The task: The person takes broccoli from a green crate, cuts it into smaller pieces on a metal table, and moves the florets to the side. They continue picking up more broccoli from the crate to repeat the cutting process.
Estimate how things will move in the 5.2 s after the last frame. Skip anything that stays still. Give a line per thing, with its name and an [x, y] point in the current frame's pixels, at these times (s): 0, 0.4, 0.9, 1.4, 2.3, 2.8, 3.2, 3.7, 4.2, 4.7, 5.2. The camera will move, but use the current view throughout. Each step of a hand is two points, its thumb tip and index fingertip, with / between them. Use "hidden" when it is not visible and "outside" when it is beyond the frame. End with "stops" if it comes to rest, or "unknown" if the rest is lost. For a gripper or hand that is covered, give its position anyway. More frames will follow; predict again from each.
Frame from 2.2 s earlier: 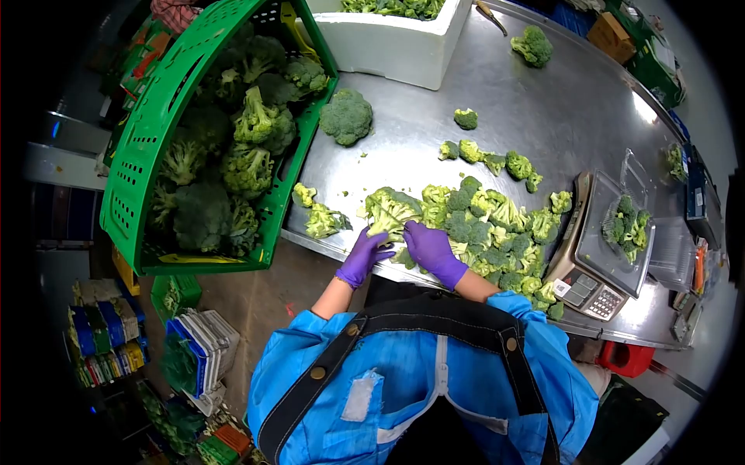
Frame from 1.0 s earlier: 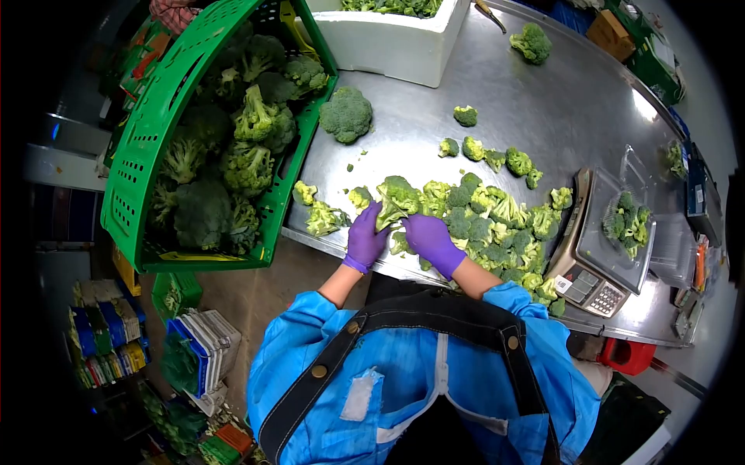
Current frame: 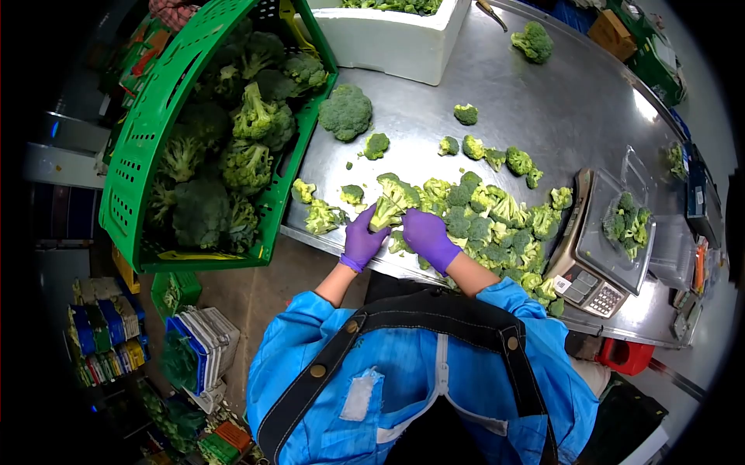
dark-bladed knife: [395, 211] [395, 199] [395, 201] [396, 204] [406, 211] [418, 204] [412, 210] [421, 199] [430, 189] [440, 178] [409, 218]
partly cut broccoli head: [392, 201] [372, 204] [374, 212] [359, 223] [323, 282] hidden hidden hidden hidden hidden hidden
round broccoli head: [346, 112] [346, 112] [346, 112] [346, 112] [346, 112] [346, 112] [346, 109] [345, 153] [380, 160] [389, 194] [390, 187]
left hand: [388, 230]/[375, 206] [377, 220]/[369, 206] [376, 226]/[375, 214] [353, 234]/[358, 218] [315, 275]/[321, 273] [341, 272]/[340, 277] [344, 126]/[313, 103] [347, 146]/[326, 144] [373, 186]/[349, 165] [384, 217]/[359, 197] [382, 211]/[365, 195]
right hand: [406, 223]/[410, 221] [403, 219]/[410, 219] [404, 224]/[408, 221] [406, 227]/[412, 225] [411, 233]/[416, 233] [421, 228]/[420, 233] [414, 232]/[417, 235] [418, 221]/[424, 220] [430, 207]/[429, 216] [436, 205]/[438, 200] [412, 232]/[414, 215]

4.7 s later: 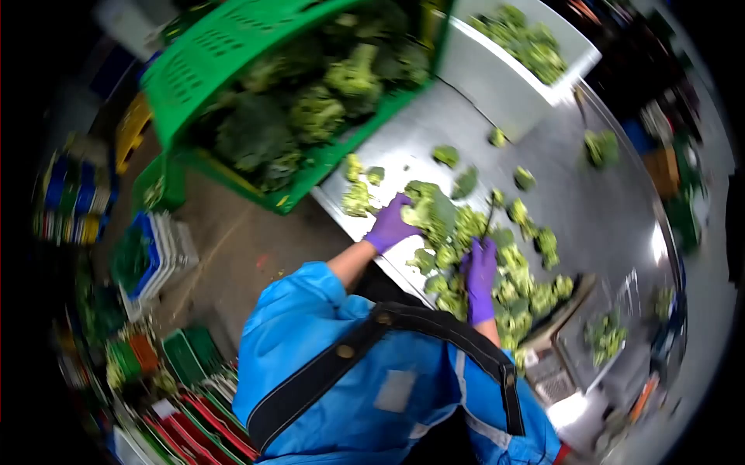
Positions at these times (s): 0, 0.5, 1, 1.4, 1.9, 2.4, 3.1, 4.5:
dark-bladed knife: [488, 223] [448, 244] [456, 232] [449, 253] [456, 237] [458, 260] [487, 247] hidden
round broccoli head: [428, 212] [434, 206] [426, 213] [431, 211] [427, 212] [439, 217] [448, 224] [432, 212]
left hand: [423, 231]/[409, 202] [425, 225]/[417, 203] [414, 234]/[408, 212] [423, 232]/[415, 212] [416, 235]/[410, 215] [413, 231]/[430, 220] [423, 244]/[432, 222] [421, 224]/[422, 220]
right hand: [473, 244]/[475, 240] [445, 257]/[453, 243] [452, 257]/[459, 248] [447, 262]/[454, 253] [449, 251]/[455, 242] [453, 263]/[460, 253] [462, 248]/[482, 223] [440, 244]/[442, 243]

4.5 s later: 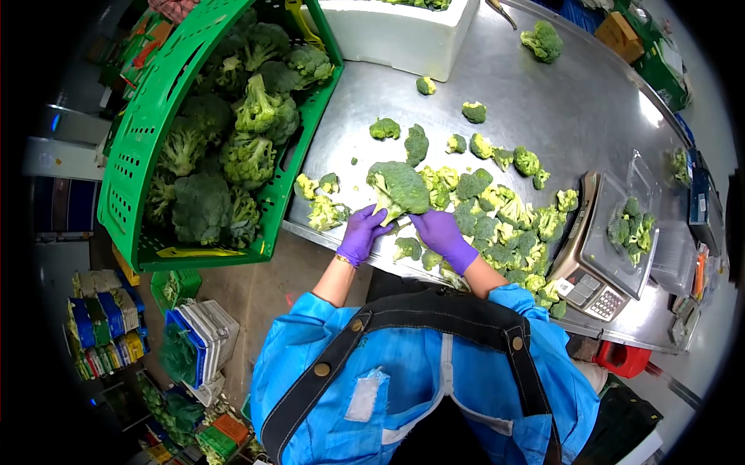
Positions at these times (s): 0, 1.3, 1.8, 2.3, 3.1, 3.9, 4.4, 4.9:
dark-bladed knife: hidden [401, 204] [391, 203] [400, 207] [398, 214] [408, 221] [417, 197] [411, 227]
round broccoli head: [398, 189] [390, 187] [391, 187] [390, 189] [392, 191] [387, 199] [359, 218] [359, 224]
left hand: [383, 210]/[385, 204] [381, 209]/[374, 200] [379, 210]/[373, 199] [381, 216]/[372, 200] [378, 216]/[375, 203] [377, 229]/[371, 212] [347, 239]/[356, 212] [346, 238]/[354, 215]
right hand: [410, 220]/[415, 217] [407, 211]/[420, 214] [404, 217]/[416, 218] [398, 209]/[413, 218] [408, 218]/[417, 224] [418, 230]/[428, 235] [427, 227]/[427, 231] [426, 235]/[421, 229]

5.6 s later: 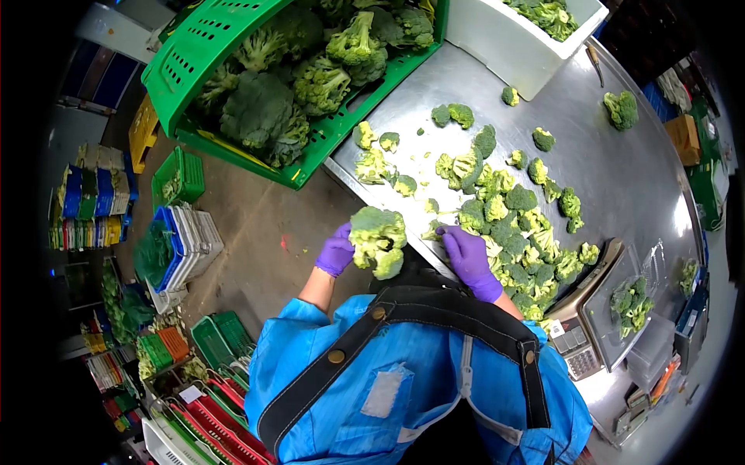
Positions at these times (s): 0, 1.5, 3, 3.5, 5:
dark-bladed knife: [433, 234] [463, 187] [448, 220] [481, 203] [581, 245]
round broccoli head: [377, 239] [443, 211] [353, 199] hidden hidden
large broccoli crown chunk: hidden hidden hidden [470, 210] [486, 212]
left hand: [350, 246]/[365, 222] [431, 218]/[438, 194] [347, 205]/[340, 197] [387, 246]/[384, 252] [487, 202]/[506, 208]
right hand: [447, 234]/[443, 231] [467, 214]/[461, 221] [462, 226]/[454, 230] [481, 227]/[469, 231] [554, 244]/[563, 239]

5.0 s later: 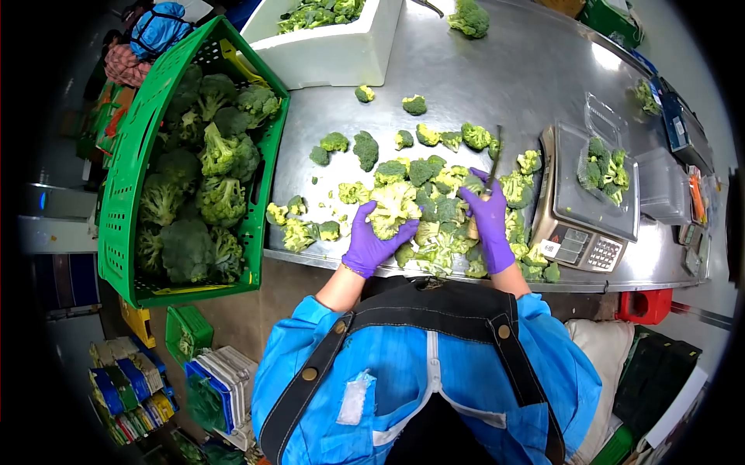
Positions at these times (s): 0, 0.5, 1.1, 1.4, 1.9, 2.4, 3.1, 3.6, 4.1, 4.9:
dark-bladed knife: [494, 166] [390, 212] [399, 219] [405, 223] [423, 222] [418, 226] [396, 234] [394, 238] [393, 235] [415, 213]
large broccoli crown chunk: [392, 207] [391, 203] [391, 207] [397, 211] [398, 220] [399, 217] [393, 224] [386, 227] [383, 227] [404, 227]
left hand: [375, 203]/[401, 193] [369, 205]/[395, 183] [375, 214]/[396, 194] [377, 217]/[400, 199] [380, 221]/[399, 205] [390, 222]/[405, 206] [368, 236]/[393, 212] [362, 242]/[384, 216] [362, 248]/[376, 217] [396, 238]/[409, 216]
right hand: [466, 187]/[475, 175] [409, 239]/[420, 239] [407, 233]/[420, 236] [409, 231]/[419, 236] [412, 230]/[419, 214] [411, 235]/[415, 223] [413, 247]/[426, 244] [404, 250]/[420, 247] [398, 245]/[415, 245] [425, 228]/[440, 233]

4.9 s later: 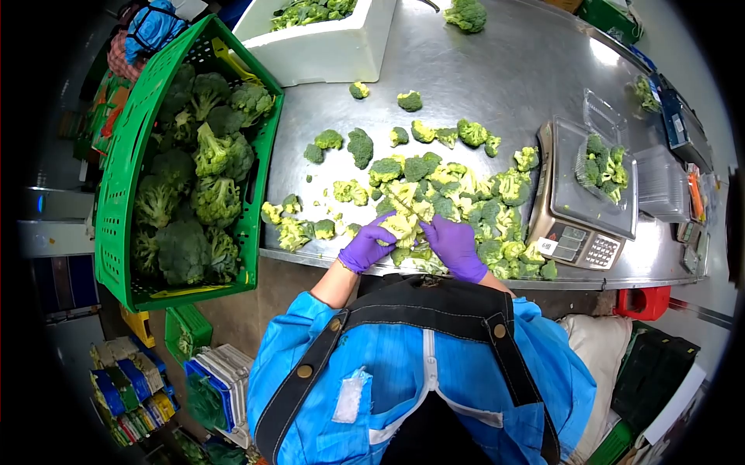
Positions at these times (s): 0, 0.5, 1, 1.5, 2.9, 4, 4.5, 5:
dark-bladed knife: [410, 212] [492, 178] [448, 185] [390, 207] [420, 193] [504, 196] [492, 197] [426, 231]
oblong broccoli crown slice: [360, 148] [360, 148] [350, 141] [381, 198] [393, 210] hidden hidden hidden
small broccoli floret cluster: hidden hidden hidden hidden hidden [392, 211] [384, 194] [404, 200]
left hand: [391, 238]/[404, 214] [429, 203]/[419, 157] [335, 140]/[350, 125] [350, 193]/[396, 168] [386, 214]/[414, 174] [389, 221]/[382, 198] [379, 193]/[372, 178] [400, 217]/[409, 181]
right hand: [421, 227]/[436, 232] [486, 197]/[472, 211] [452, 210]/[446, 226] [400, 223]/[407, 222] [426, 210]/[434, 220] [489, 209]/[480, 214] [476, 214]/[471, 217] [421, 238]/[426, 233]

